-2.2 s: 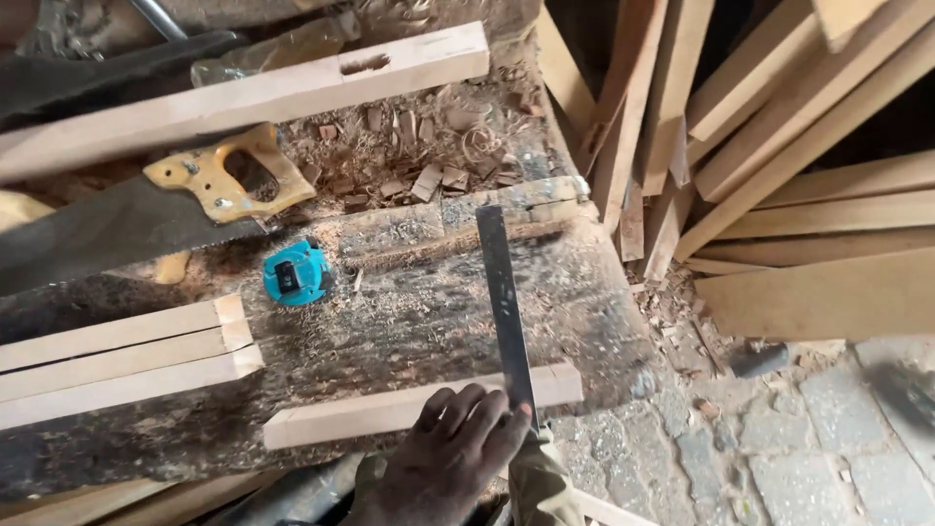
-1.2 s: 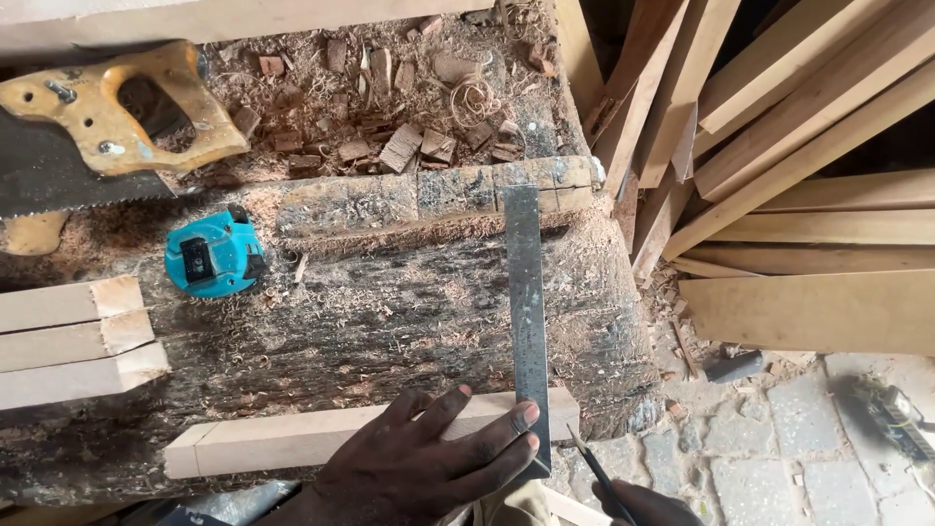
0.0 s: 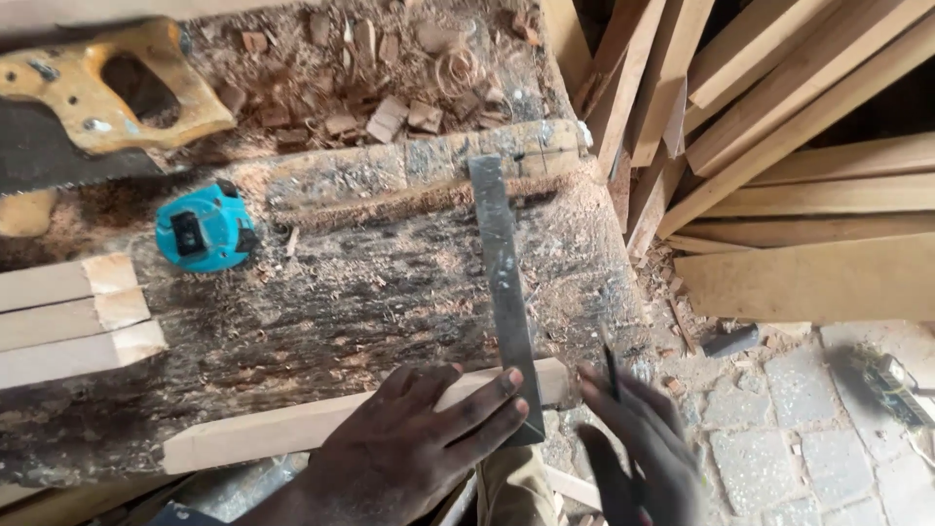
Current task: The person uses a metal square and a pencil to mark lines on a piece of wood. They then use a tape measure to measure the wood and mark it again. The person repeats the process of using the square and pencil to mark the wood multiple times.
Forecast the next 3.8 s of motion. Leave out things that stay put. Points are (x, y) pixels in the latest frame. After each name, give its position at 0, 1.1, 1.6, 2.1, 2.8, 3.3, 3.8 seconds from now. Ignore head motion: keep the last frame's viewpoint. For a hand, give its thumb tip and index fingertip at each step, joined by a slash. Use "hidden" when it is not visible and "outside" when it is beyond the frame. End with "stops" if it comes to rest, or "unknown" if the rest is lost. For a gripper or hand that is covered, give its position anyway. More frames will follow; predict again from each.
metal try square: (505, 298) (508, 287) (508, 285) (508, 288) (505, 285) (468, 295) (500, 276)
black pencil with red end: (617, 392) (581, 371) (582, 420) (549, 461) (602, 378) (569, 350) (594, 368)
short pale wooden batten: (362, 418) (349, 387) (349, 385) (350, 387) (349, 386) (343, 381) (343, 378)
left hand: (473, 450)/(520, 408) (461, 449)/(511, 398) (458, 421)/(510, 387) (460, 422)/(512, 390) (448, 411)/(510, 393) (450, 453)/(492, 414) (442, 417)/(504, 390)
right hand: (587, 440)/(585, 396) (553, 373)/(538, 351) (584, 442)/(573, 396) (571, 498)/(564, 461) (575, 428)/(568, 391) (548, 374)/(538, 352) (568, 386)/(556, 344)

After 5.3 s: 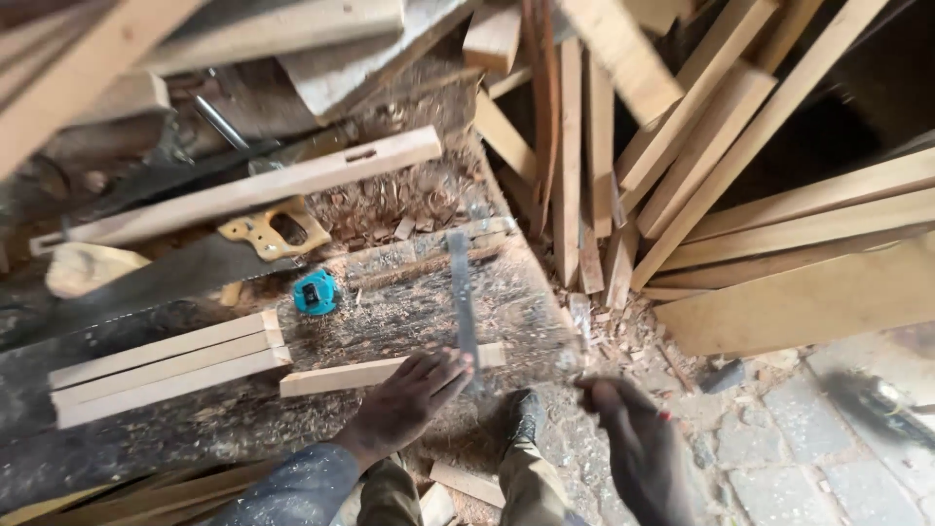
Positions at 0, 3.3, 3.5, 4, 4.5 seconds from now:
metal try square: (465, 310) (603, 503) (492, 379) (355, 228) (355, 228)
black pencil with red end: (643, 406) hidden hidden (367, 379) (478, 453)
short pale wooden batten: (392, 371) (343, 376) stops
turquoise tape measure: (314, 292) hidden (316, 285) (283, 383) (384, 445)
left hand: (434, 394)/(471, 372) (333, 304)/(335, 270) (306, 312)/(320, 280) (277, 405)/(314, 360) (403, 476)/(413, 451)
right hand: (600, 387)/(575, 383) outside/(534, 503) (423, 401)/(420, 432) (335, 382)/(339, 377) (444, 448)/(442, 460)

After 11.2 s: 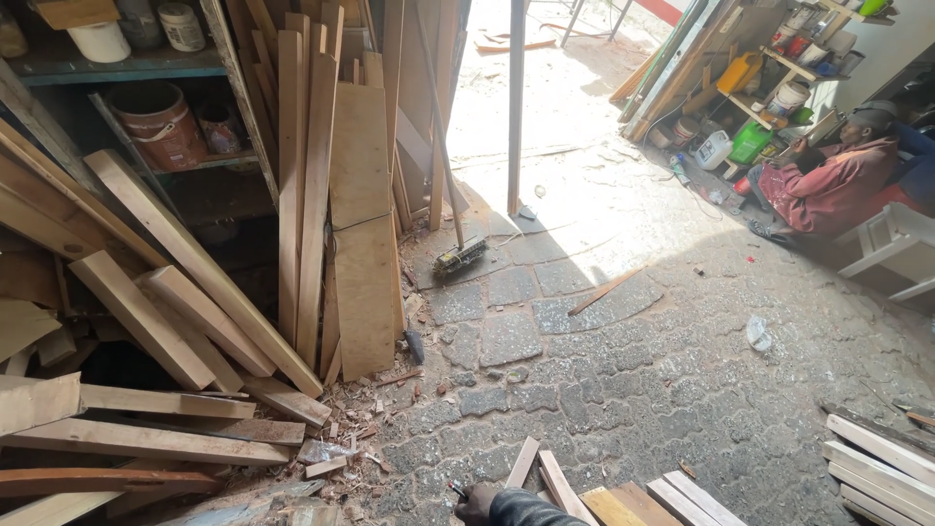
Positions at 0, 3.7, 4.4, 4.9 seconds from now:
right hand: (460, 508)/(466, 511) (465, 509)/(469, 511) (469, 510)/(475, 512) (476, 490)/(484, 499)

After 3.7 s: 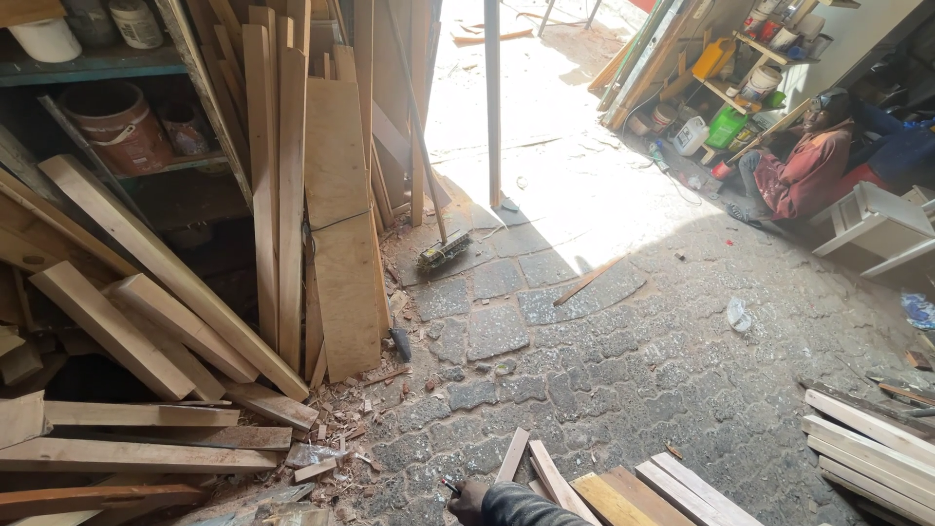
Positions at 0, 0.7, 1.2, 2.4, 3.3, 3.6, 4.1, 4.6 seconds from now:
black pencil with red end: (451, 488) (457, 489) hidden outside outside outside stops
right hand: (455, 503)/(459, 505) (459, 504)/(465, 506) (466, 484)/(474, 493) outside outside outside outside outside

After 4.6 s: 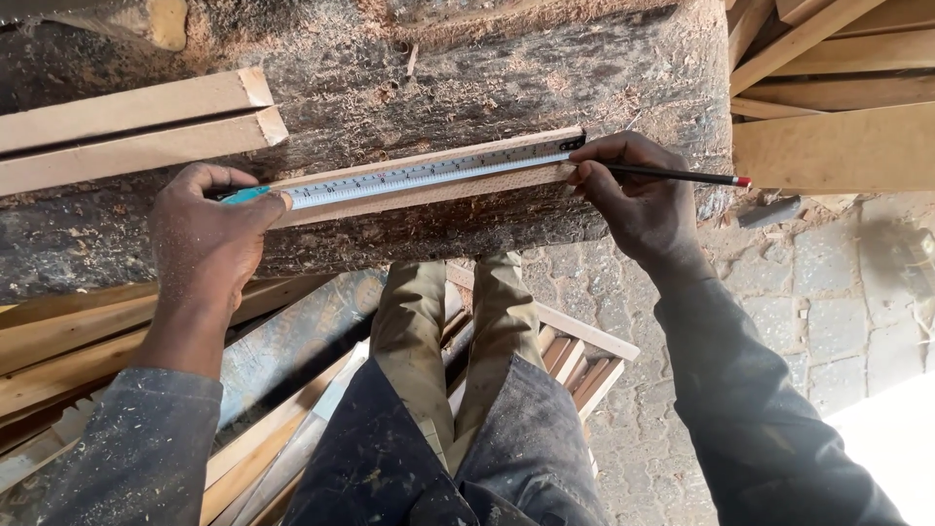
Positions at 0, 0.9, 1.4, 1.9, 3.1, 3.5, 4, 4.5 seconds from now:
black pencil with red end: (660, 172) (658, 176) (561, 208) (565, 206) (531, 215) (485, 267) (396, 235) (389, 232)
short pale wooden batten: (424, 178) (421, 176) (519, 179) (518, 183) (475, 179) (461, 179) stops
turquoise tape measure: (244, 196) (235, 196) (343, 187) (261, 202) (315, 195) (318, 191) stops
left hand: (283, 201)/(255, 191) (268, 200)/(249, 187) (362, 198)/(342, 178) (277, 209)/(286, 192) (306, 183)/(322, 188) (309, 182)/(322, 189) (317, 187)/(320, 164) (317, 184)/(321, 167)
right hand: (580, 164)/(575, 157) (571, 156)/(559, 149) (512, 193)/(518, 159) (517, 197)/(526, 163) (491, 192)/(503, 165) (432, 235)/(412, 191) (339, 222)/(348, 216) (337, 217)/(342, 216)

